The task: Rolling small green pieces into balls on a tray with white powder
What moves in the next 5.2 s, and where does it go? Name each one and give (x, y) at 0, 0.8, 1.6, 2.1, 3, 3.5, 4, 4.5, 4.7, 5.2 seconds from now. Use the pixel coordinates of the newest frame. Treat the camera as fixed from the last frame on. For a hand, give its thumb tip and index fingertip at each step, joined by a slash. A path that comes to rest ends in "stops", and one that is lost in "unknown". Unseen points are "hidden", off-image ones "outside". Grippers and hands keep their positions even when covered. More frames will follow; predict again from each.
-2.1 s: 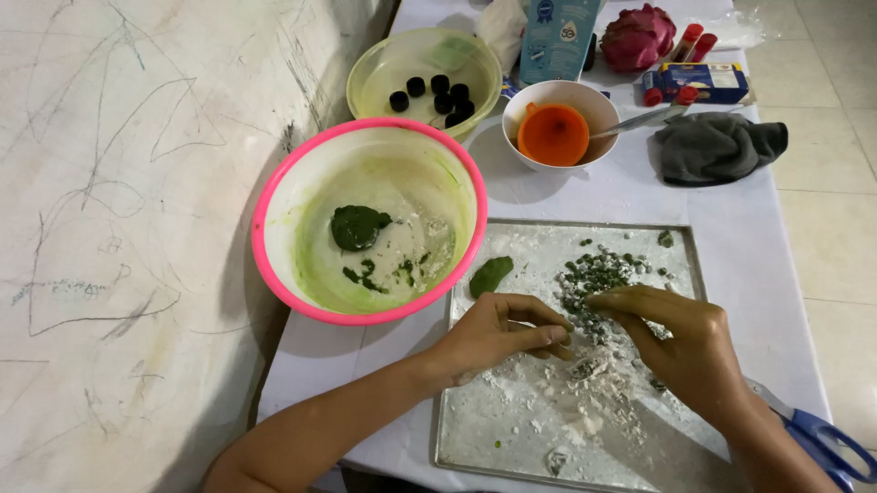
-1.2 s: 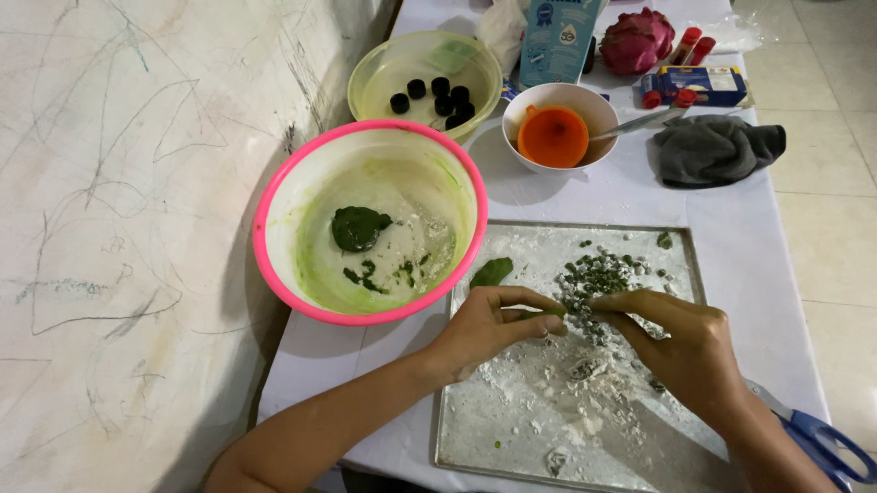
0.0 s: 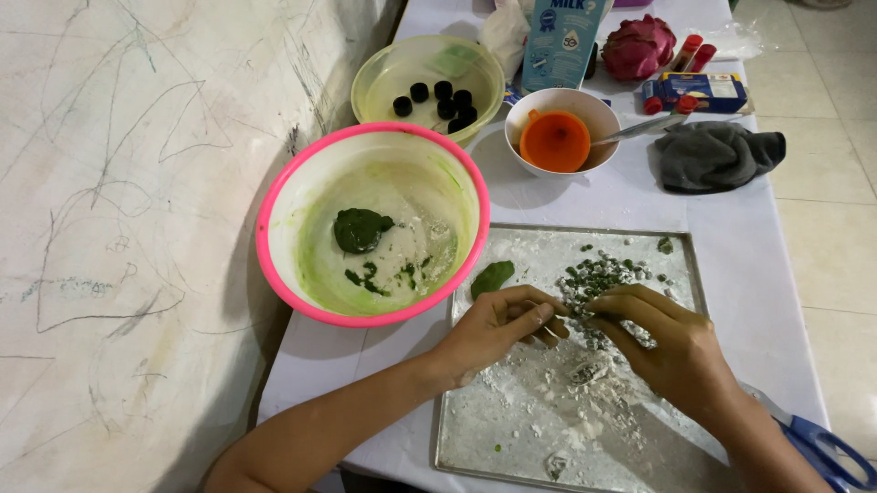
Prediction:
small green dough strip: (551, 323) (543, 334) (565, 337) (566, 340) (562, 342) (559, 344) (558, 344) (559, 346) (559, 345) hidden
left hand: (552, 312)/(567, 311) (556, 320)/(565, 317) (560, 342)/(567, 330) (562, 348)/(571, 336) (561, 351)/(565, 343) (564, 352)/(565, 344) (563, 352)/(567, 343) (563, 353)/(567, 344) (565, 351)/(569, 343) (567, 355)/(581, 348)
right hand: (593, 327)/(591, 306) (592, 331)/(597, 318) (578, 349)/(565, 326) (583, 355)/(569, 333) (577, 350)/(583, 330) (590, 338)/(596, 320) (608, 324)/(581, 314) (588, 337)/(598, 326) (604, 326)/(587, 313) (592, 329)/(594, 314)

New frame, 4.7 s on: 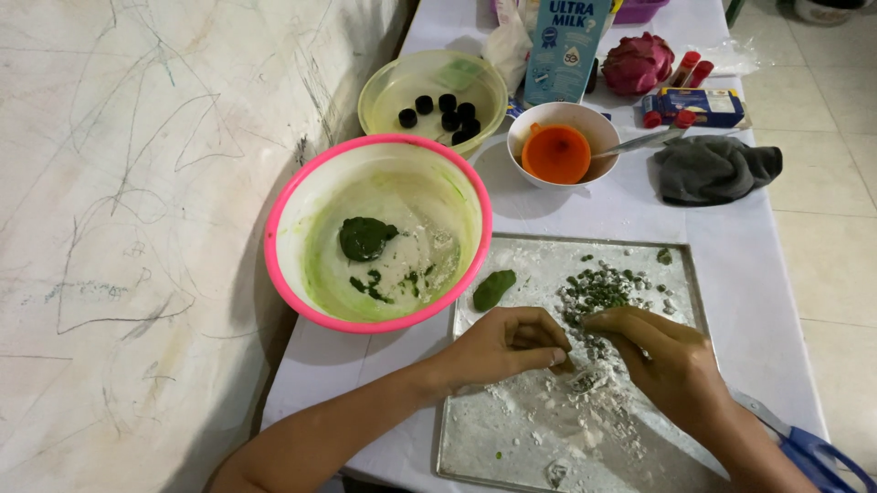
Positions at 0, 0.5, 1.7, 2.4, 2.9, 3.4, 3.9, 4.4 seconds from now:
left hand: (565, 360)/(569, 351) (567, 363)/(581, 357) (563, 345)/(566, 345) (560, 346)/(568, 336) (537, 345)/(567, 359) (597, 283)/(592, 172) (530, 276)/(594, 182) (510, 283)/(583, 197)
right hand: (604, 335)/(587, 322) (592, 338)/(593, 323) (598, 336)/(581, 320) (596, 339)/(594, 327) (701, 340)/(684, 275) (719, 140)/(720, 159) (698, 169)/(649, 200) (665, 172)/(593, 174)

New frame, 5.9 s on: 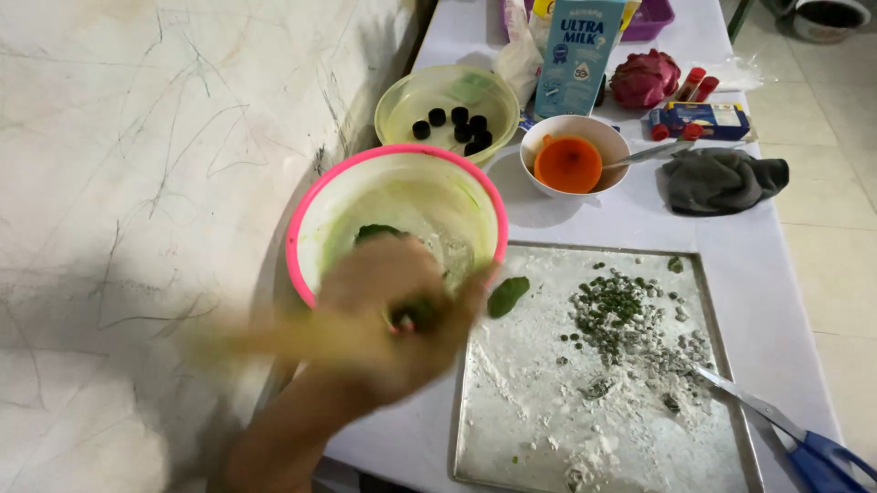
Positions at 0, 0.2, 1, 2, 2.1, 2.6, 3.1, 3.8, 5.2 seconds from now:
left hand: (497, 273)/(414, 339) (550, 343)/(640, 442) (575, 366)/(579, 326) (567, 369)/(551, 314) (566, 366)/(552, 314) (575, 376)/(574, 349) (571, 365)/(577, 359) (575, 375)/(583, 365) (575, 381)/(583, 370)

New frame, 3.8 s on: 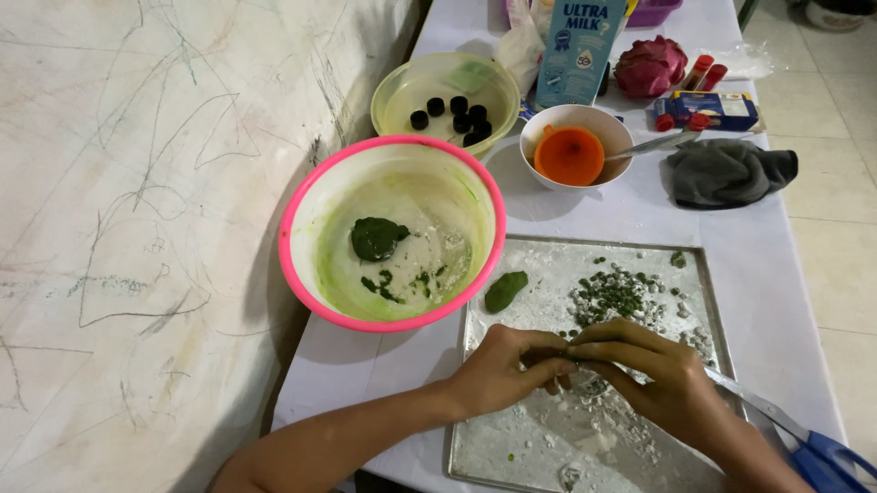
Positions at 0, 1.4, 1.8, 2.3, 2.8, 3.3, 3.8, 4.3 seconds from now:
small green dough strip: (565, 355) (572, 357) (572, 354) (549, 314) (559, 288) (569, 321) (578, 340) (563, 336)
left hand: (574, 368)/(583, 358) (574, 374)/(582, 363) (576, 366)/(585, 365) (546, 303)/(550, 339) (558, 281)/(548, 317) (572, 321)/(590, 325) (584, 346)/(592, 344) (561, 330)/(563, 329)
right hand: (589, 368)/(575, 350) (592, 373)/(578, 349) (592, 372)/(582, 350) (647, 327)/(654, 366) (634, 258)/(652, 284) (581, 323)/(564, 305) (600, 356)/(585, 332) (679, 405)/(656, 354)

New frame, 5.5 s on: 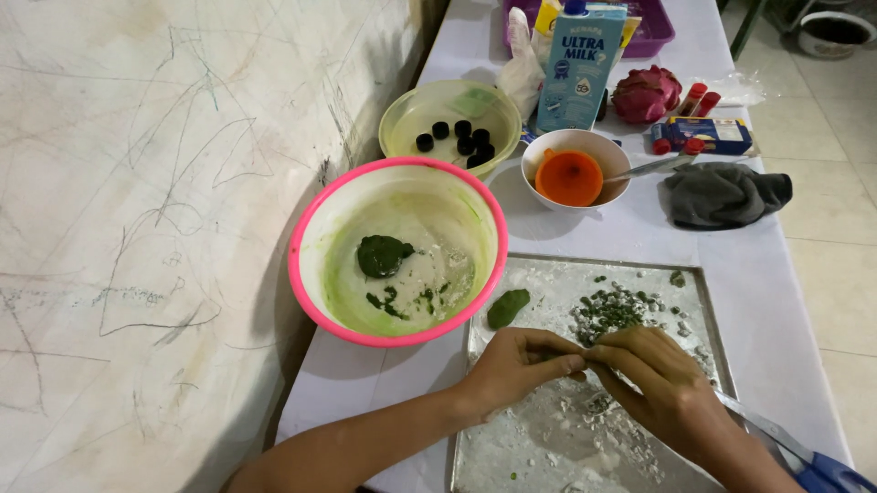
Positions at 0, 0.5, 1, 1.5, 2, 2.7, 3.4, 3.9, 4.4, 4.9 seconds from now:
right hand: (590, 372)/(590, 353) (591, 376)/(580, 352) (590, 377)/(591, 359) (592, 374)/(593, 359) (596, 372)/(595, 359) (603, 374)/(591, 358) (608, 363)/(594, 356) (607, 363)/(599, 355) (619, 353)/(594, 343) (602, 365)/(599, 351)

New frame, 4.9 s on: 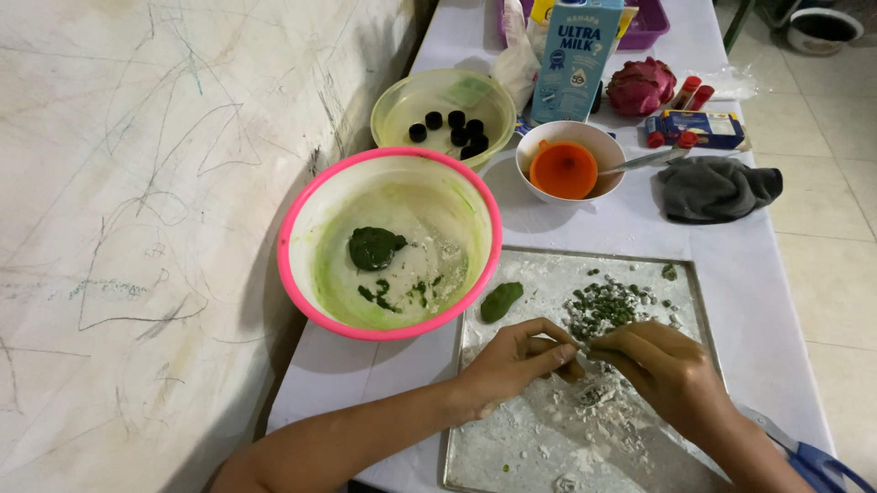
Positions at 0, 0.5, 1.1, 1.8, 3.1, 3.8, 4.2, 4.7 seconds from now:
right hand: (596, 357)/(593, 344) (609, 344)/(592, 325) (618, 334)/(600, 326) (634, 340)/(597, 326) (588, 373)/(581, 353) (604, 355)/(582, 331) (602, 354)/(593, 340) (605, 354)/(595, 340)

